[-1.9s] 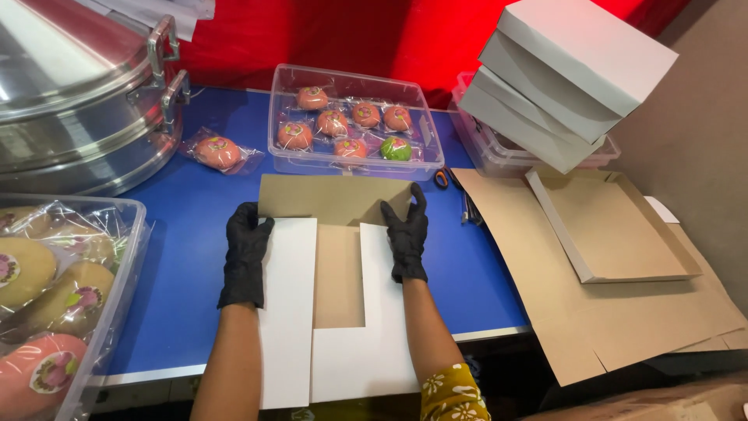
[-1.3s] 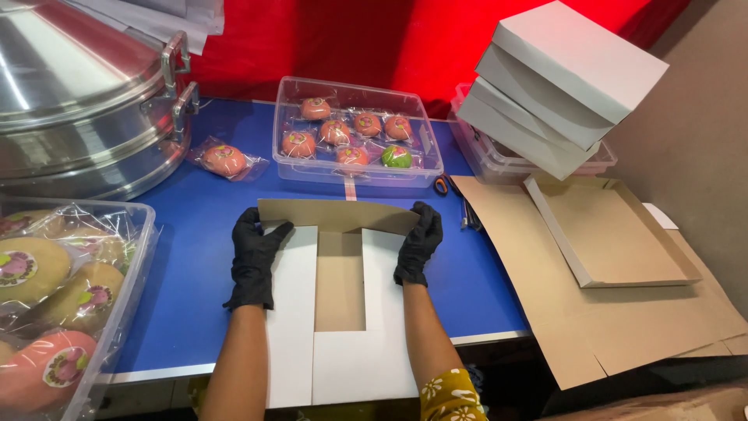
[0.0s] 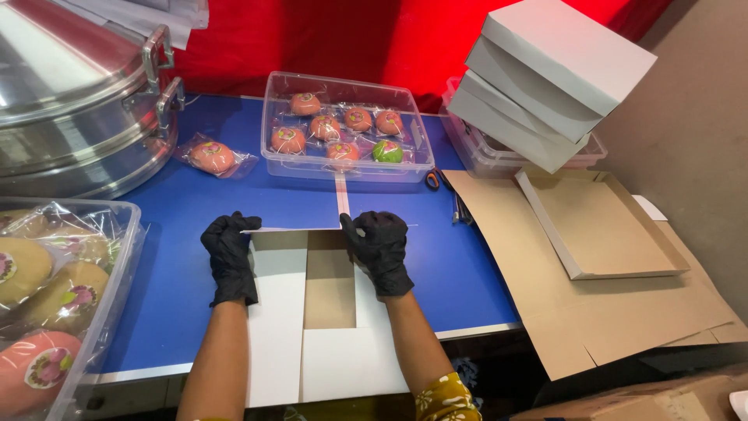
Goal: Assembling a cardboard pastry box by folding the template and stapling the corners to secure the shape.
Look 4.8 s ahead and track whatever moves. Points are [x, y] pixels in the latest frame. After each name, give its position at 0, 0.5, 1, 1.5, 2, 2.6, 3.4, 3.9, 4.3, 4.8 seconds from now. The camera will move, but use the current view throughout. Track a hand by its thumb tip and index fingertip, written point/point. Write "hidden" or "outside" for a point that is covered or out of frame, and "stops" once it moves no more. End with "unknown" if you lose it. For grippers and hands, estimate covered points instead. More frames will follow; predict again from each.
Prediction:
white and brown cardboard box template: [330, 298] [327, 310] [325, 322] [331, 306] [330, 295] stops
left hand: [245, 218]/[253, 228] [242, 211]/[255, 229] [256, 211]/[266, 211] [316, 250]/[321, 227] [311, 240]/[316, 215] [329, 267]/[321, 222] [331, 246]/[333, 228] [277, 236]/[298, 214] [290, 251]/[299, 228] [296, 246]/[281, 215]
right hand: [342, 217]/[357, 225] [328, 262]/[331, 233] [327, 292]/[319, 251] [336, 276]/[317, 242] [339, 223]/[339, 200] [354, 231]/[353, 203] [336, 258]/[338, 240] [342, 262]/[332, 245] [336, 229]/[343, 205] [345, 228]/[354, 204]

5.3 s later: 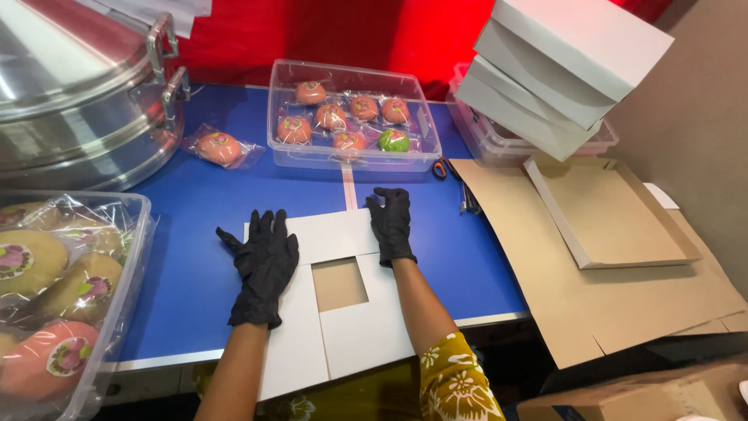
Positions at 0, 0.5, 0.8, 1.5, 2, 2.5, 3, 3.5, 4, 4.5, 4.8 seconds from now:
white and brown cardboard box template: [338, 289] [340, 287] [330, 268] [329, 269] [340, 275] [344, 270] [344, 268] [341, 263] [335, 259] [329, 265] [333, 266]
left hand: [296, 238]/[286, 211] [298, 234]/[282, 230] [279, 231]/[261, 234] [294, 260]/[296, 226] [334, 230]/[321, 203] [343, 229]/[319, 198] [340, 222]/[316, 196] [326, 218]/[311, 191] [341, 230]/[317, 207] [339, 216]/[344, 195] [341, 222]/[342, 198]
right hand: [367, 199]/[374, 191] [325, 173]/[330, 161] [298, 200]/[298, 173] [327, 226]/[352, 195] [333, 223]/[342, 193] [341, 215]/[355, 188] [343, 229]/[351, 202] [359, 237]/[364, 210] [352, 232]/[348, 207] [346, 233]/[337, 220] [360, 220]/[360, 192]

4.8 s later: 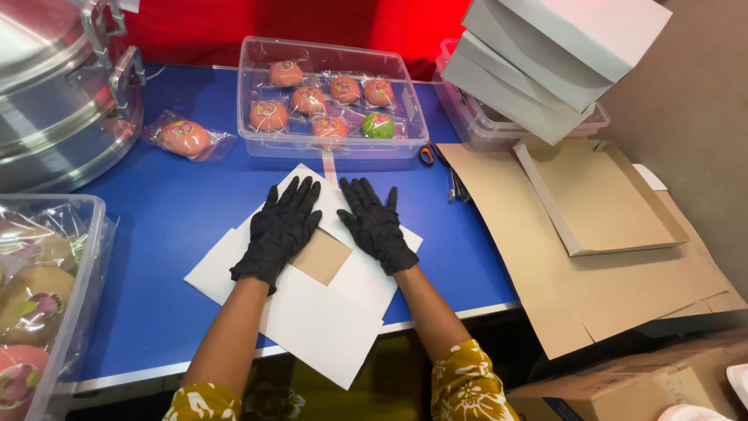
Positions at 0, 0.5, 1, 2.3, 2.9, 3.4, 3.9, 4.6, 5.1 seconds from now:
left hand: [320, 215]/[321, 190] [306, 222]/[299, 193] [286, 222]/[259, 198] [314, 215]/[305, 190] [284, 210]/[261, 182] [262, 205]/[240, 179] [303, 219]/[290, 190] [309, 241]/[290, 209] [307, 252]/[265, 210]
right hand: [339, 214]/[339, 184] [343, 208]/[363, 183] [316, 235]/[330, 201] [312, 209]/[318, 183] [327, 198]/[350, 174] [353, 192]/[371, 171] [322, 211]/[336, 186] [316, 267]/[335, 227] [338, 254]/[349, 210]

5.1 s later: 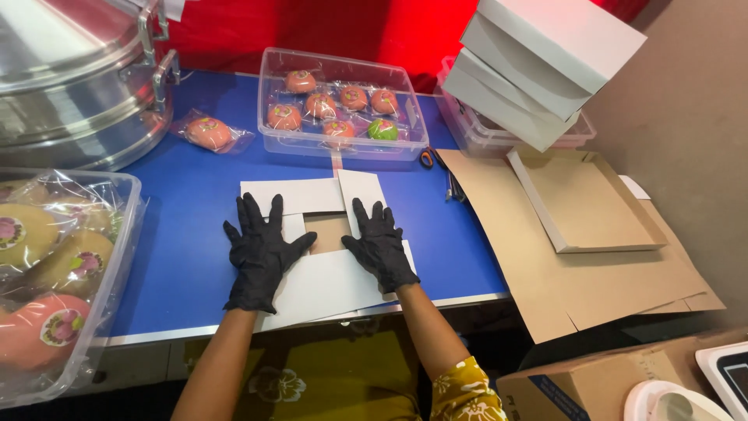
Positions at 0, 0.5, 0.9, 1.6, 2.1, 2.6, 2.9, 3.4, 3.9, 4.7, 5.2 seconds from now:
left hand: [317, 235]/[280, 197] [304, 244]/[273, 190] [277, 236]/[255, 179] [255, 219]/[238, 174] [225, 210]/[233, 178] [243, 202]/[253, 182] [256, 217]/[243, 180] [334, 292]/[341, 262] unknown
right hand: [344, 240]/[356, 201] [358, 237]/[370, 193] [389, 224]/[394, 190] [400, 222]/[411, 191] [411, 227]/[424, 189] [389, 214]/[385, 174] [346, 269]/[338, 256] [432, 241]/[422, 220] [432, 262]/[429, 239] [393, 297]/[384, 285] [387, 298]/[393, 272]

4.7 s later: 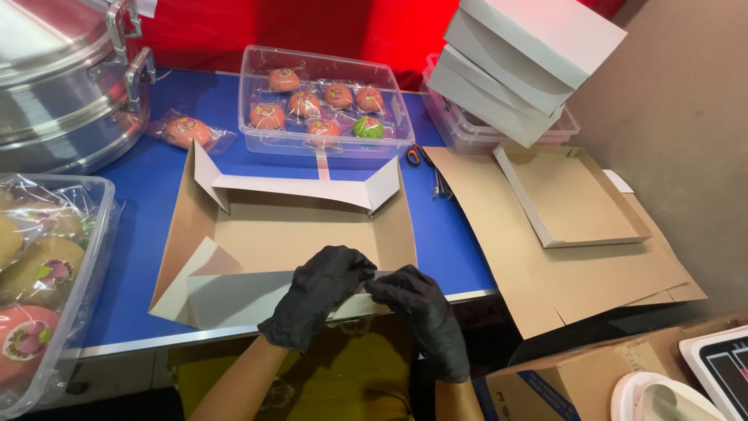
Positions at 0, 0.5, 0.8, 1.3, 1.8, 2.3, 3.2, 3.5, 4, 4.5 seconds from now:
small metal stapler: [439, 185] [439, 185] [439, 185] [439, 185] [442, 182] [438, 178] [421, 205] [428, 253] [391, 263] [406, 257]
right hand: [382, 297]/[372, 284] [375, 297]/[381, 271] [372, 282]/[378, 272] [396, 247]/[403, 238] [426, 196]/[441, 190] [427, 191]/[435, 196] [420, 207]/[410, 204] [418, 259]/[410, 231] [378, 282]/[379, 252] [400, 272]/[399, 239]

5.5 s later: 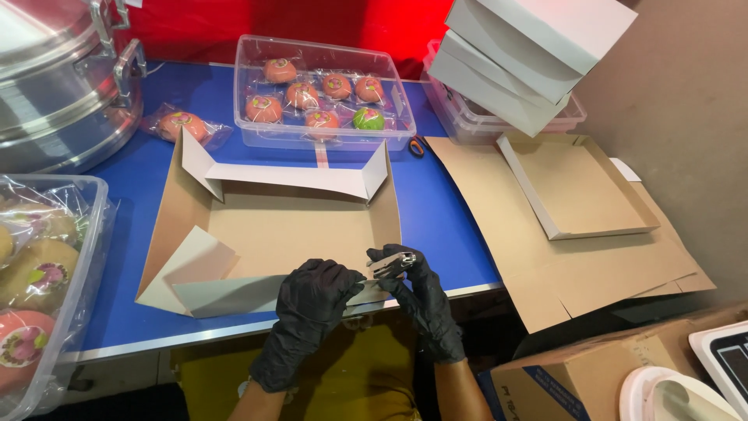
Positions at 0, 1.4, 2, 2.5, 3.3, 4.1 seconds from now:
small metal stapler: [392, 265] [385, 266] [374, 276] [365, 277] [369, 270] [368, 268]
right hand: [376, 280]/[384, 244] [372, 278]/[375, 261] [359, 290]/[365, 264] [352, 294]/[356, 261] [354, 289]/[356, 256] [353, 288]/[354, 259]

